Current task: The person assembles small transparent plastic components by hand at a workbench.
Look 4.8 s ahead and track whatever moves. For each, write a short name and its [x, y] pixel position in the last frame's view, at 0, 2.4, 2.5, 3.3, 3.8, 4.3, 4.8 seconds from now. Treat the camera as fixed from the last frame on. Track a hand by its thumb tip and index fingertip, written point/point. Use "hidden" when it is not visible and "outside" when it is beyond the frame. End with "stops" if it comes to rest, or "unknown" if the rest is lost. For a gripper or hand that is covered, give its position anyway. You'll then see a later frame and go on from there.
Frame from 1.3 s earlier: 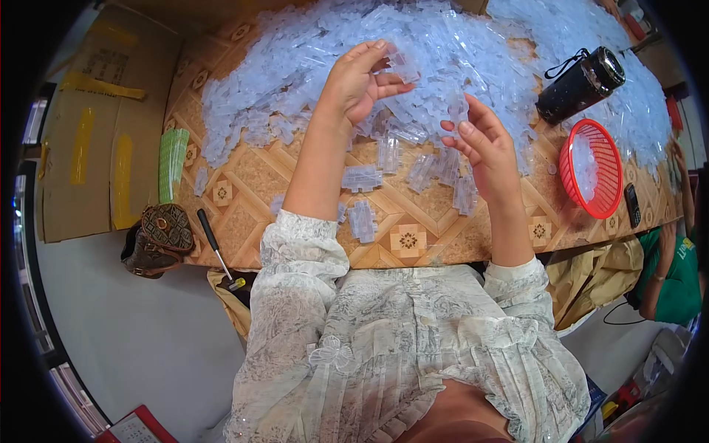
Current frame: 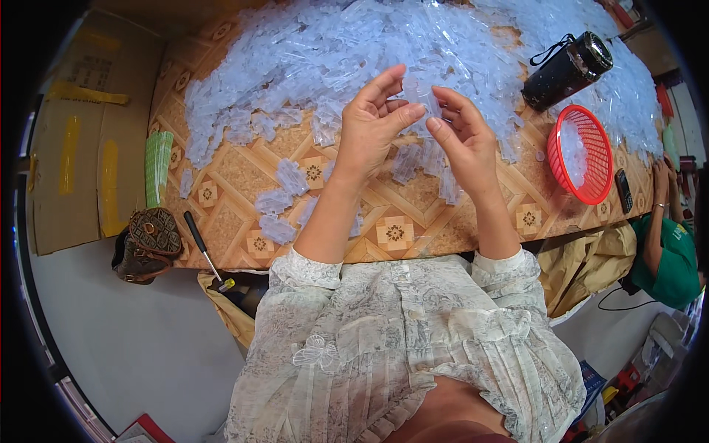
translucent plastic housing: [414, 95] [427, 113] [427, 114] [426, 115] [425, 118] [428, 118] [433, 123]
left hand: [417, 102]/[400, 66] [425, 126]/[420, 90] [425, 127]/[420, 91] [422, 128]/[417, 92] [425, 131]/[419, 97] [427, 133]/[418, 100] [429, 141]/[427, 106]

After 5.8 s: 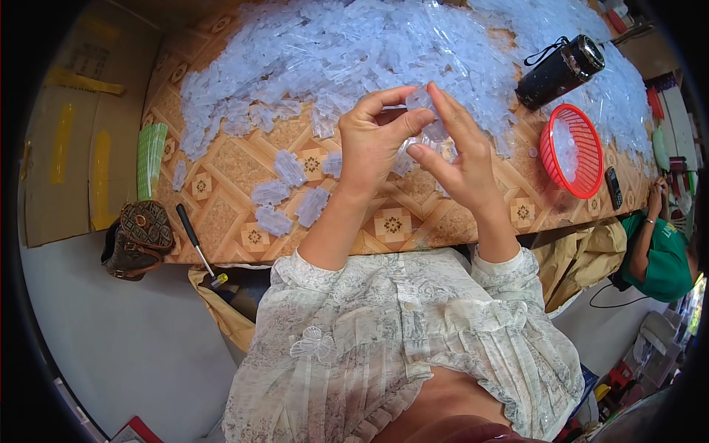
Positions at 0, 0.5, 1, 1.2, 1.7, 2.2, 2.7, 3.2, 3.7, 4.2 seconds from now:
translucent plastic housing: [425, 113] [417, 117] [408, 115] [402, 115] [348, 115] [419, 168] [408, 154] [399, 116] [400, 126] [419, 133]
left hand: [427, 116]/[417, 94] [419, 124]/[417, 93] [402, 116]/[396, 89] [395, 122]/[395, 97] [340, 115]/[343, 103] [415, 166]/[421, 158] [408, 164]/[398, 147] [407, 115]/[397, 106] [409, 133]/[396, 113] [429, 143]/[415, 119]
right hand: [421, 135]/[431, 88] [416, 133]/[432, 96] [410, 140]/[425, 109] [406, 139]/[420, 113] [448, 183]/[456, 156] [413, 125]/[410, 104] [432, 153]/[427, 123] [443, 133]/[441, 109] [546, 138]/[560, 118] [518, 135]/[529, 122]

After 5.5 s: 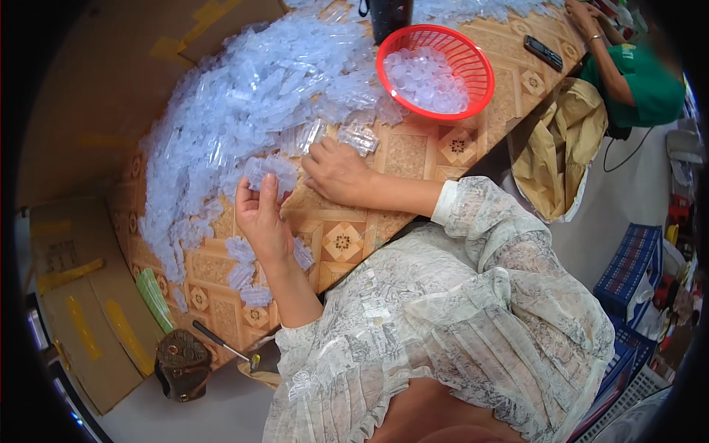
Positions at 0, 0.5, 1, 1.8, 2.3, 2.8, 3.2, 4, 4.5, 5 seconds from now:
translucent plastic housing: [269, 176] [272, 198] [278, 193] [291, 194] [309, 188] [316, 191] [320, 189] [335, 195] [316, 206] [316, 206]
small round plastic cap: hidden [331, 181] [329, 181] [323, 194] hidden hidden hidden hidden hidden hidden
left hand: [268, 175]/[258, 167] [272, 196]/[265, 186] [276, 192]/[282, 182] [294, 199]/[288, 182] [316, 201]/[301, 176] [319, 206]/[308, 182] [315, 202]/[310, 179] [330, 212]/[322, 193] [259, 224]/[250, 206] [275, 231]/[260, 214]
right hand: [309, 181]/[312, 167] [332, 165]/[321, 148] [342, 190]/[333, 182] [337, 192]/[325, 187] [328, 182]/[314, 165] [335, 189]/[315, 175] [340, 189]/[320, 175] [352, 196]/[328, 181] [316, 170]/[310, 161] [312, 165]/[312, 162]

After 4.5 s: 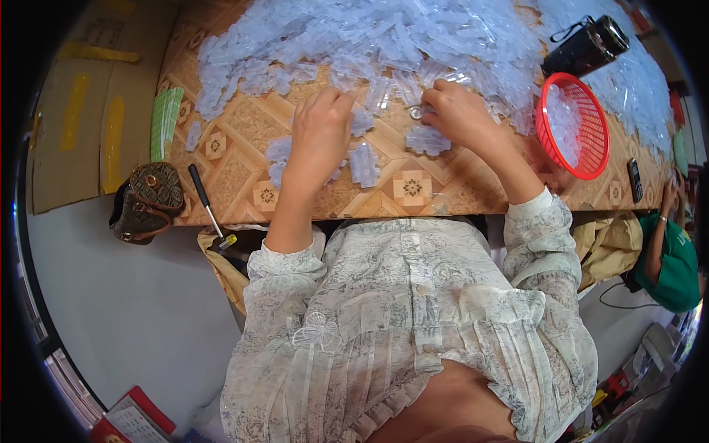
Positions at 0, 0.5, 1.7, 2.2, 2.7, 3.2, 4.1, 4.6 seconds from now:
translucent plastic housing: [359, 120] [355, 121] [331, 80] [384, 75] [385, 71] [384, 69] stops
left hand: [349, 117]/[355, 95] [349, 134]/[349, 109] [353, 83]/[349, 62] [381, 64]/[394, 53] [360, 60]/[388, 45] [366, 66]/[381, 44] [392, 86]/[383, 46] [399, 91]/[387, 48]
right hand: [427, 112]/[427, 101] [426, 106]/[426, 103] [378, 117]/[371, 98] [401, 84]/[405, 64] [406, 101]/[404, 58] [410, 98]/[409, 56] [405, 105]/[408, 57] [408, 97]/[414, 54]

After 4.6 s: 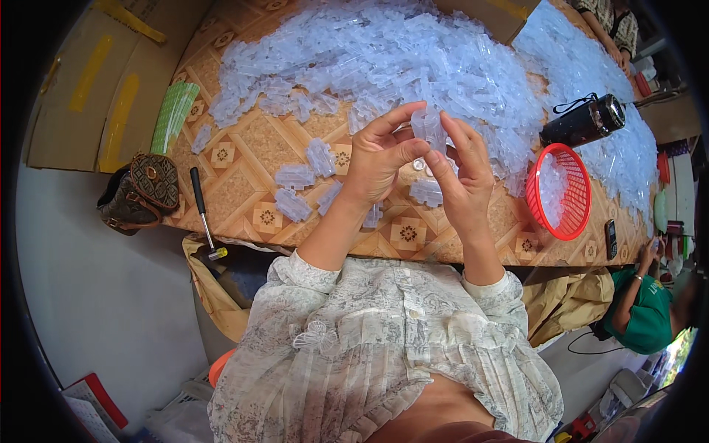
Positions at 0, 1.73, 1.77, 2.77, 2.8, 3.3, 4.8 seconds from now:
translucent plastic housing: [429, 130] [416, 138] [416, 138] [388, 128] [389, 130] [399, 130] [440, 150]
small round plastic cap: [419, 165] [419, 165] [419, 165] [429, 144] [429, 144] [434, 133] hidden
left hand: [424, 148]/[420, 105] [409, 128]/[413, 107] [409, 128]/[411, 107] [360, 104]/[391, 109] [363, 103]/[395, 110] [373, 96]/[409, 112] [429, 126]/[407, 85]
right hand: [428, 154]/[443, 117] [403, 159]/[423, 126] [402, 158]/[423, 126] [416, 165]/[429, 161] [414, 166]/[429, 163] [439, 130]/[430, 123] [480, 103]/[422, 117]

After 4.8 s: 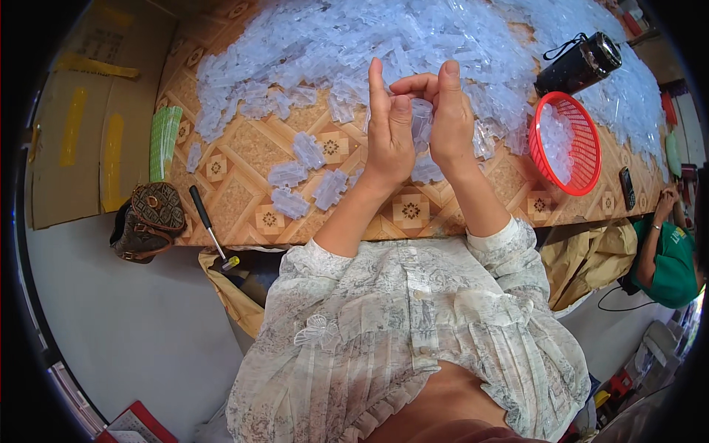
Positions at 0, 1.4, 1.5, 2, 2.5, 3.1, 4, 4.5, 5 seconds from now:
translucent plastic housing: [419, 122] [394, 164] stops
translucent plastic housing: [308, 151] [308, 151] [309, 150] [315, 147] [339, 107] [369, 108] [418, 111] [410, 110] [395, 125]
small round plastic cap: hidden hidden hidden [407, 102] [380, 107] hidden hidden hidden hidden
left hand: [403, 98]/[374, 61] [393, 134]/[378, 124] [329, 122]/[315, 125] [324, 149]/[296, 139] [342, 105]/[334, 86] [370, 101]/[361, 80] [428, 119]/[409, 91] [411, 105]/[401, 84] [398, 126]/[391, 109]
right hand: [453, 62]/[397, 90] [428, 131]/[432, 124] [427, 122]/[433, 118] [411, 99]/[397, 90] [380, 114]/[378, 96] [382, 125]/[390, 111] [437, 69]/[398, 84] [433, 59]/[392, 74] [447, 126]/[445, 119]

